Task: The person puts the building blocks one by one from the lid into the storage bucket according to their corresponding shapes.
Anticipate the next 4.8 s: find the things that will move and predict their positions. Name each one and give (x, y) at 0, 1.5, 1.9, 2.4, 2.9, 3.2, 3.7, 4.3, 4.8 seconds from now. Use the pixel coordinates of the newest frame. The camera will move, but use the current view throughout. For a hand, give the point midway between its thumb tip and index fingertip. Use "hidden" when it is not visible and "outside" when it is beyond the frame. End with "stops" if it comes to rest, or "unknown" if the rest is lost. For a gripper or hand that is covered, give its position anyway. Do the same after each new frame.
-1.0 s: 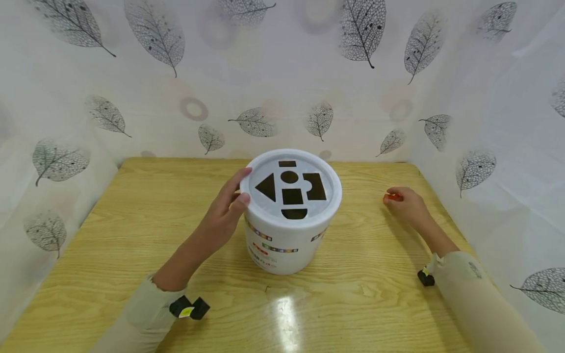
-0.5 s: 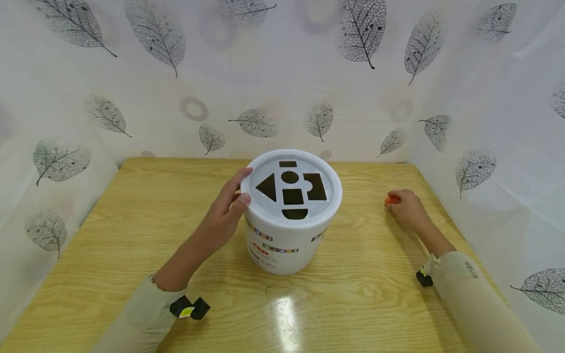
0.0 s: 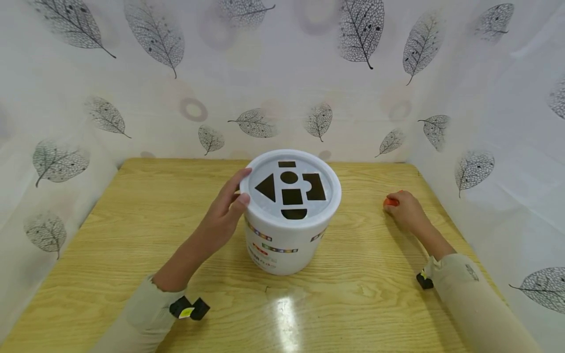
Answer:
orange cylinder block: (390, 203) (357, 173) (344, 160) (307, 163) (290, 173) hidden hidden hidden hidden
right hand: (386, 202) (358, 170) (346, 159) (307, 161) (290, 169) (291, 170) (338, 155) (391, 169) (406, 182)

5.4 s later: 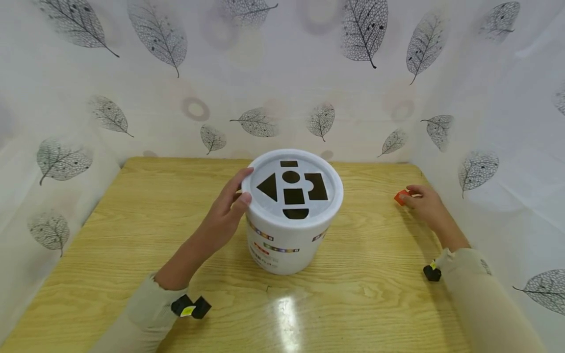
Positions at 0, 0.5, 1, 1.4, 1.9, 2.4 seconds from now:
orange cube block: (403, 197) (401, 197) (398, 193) (383, 181) (365, 169) hidden
right hand: (405, 190) (401, 192) (398, 188) (385, 177) (364, 168) unknown

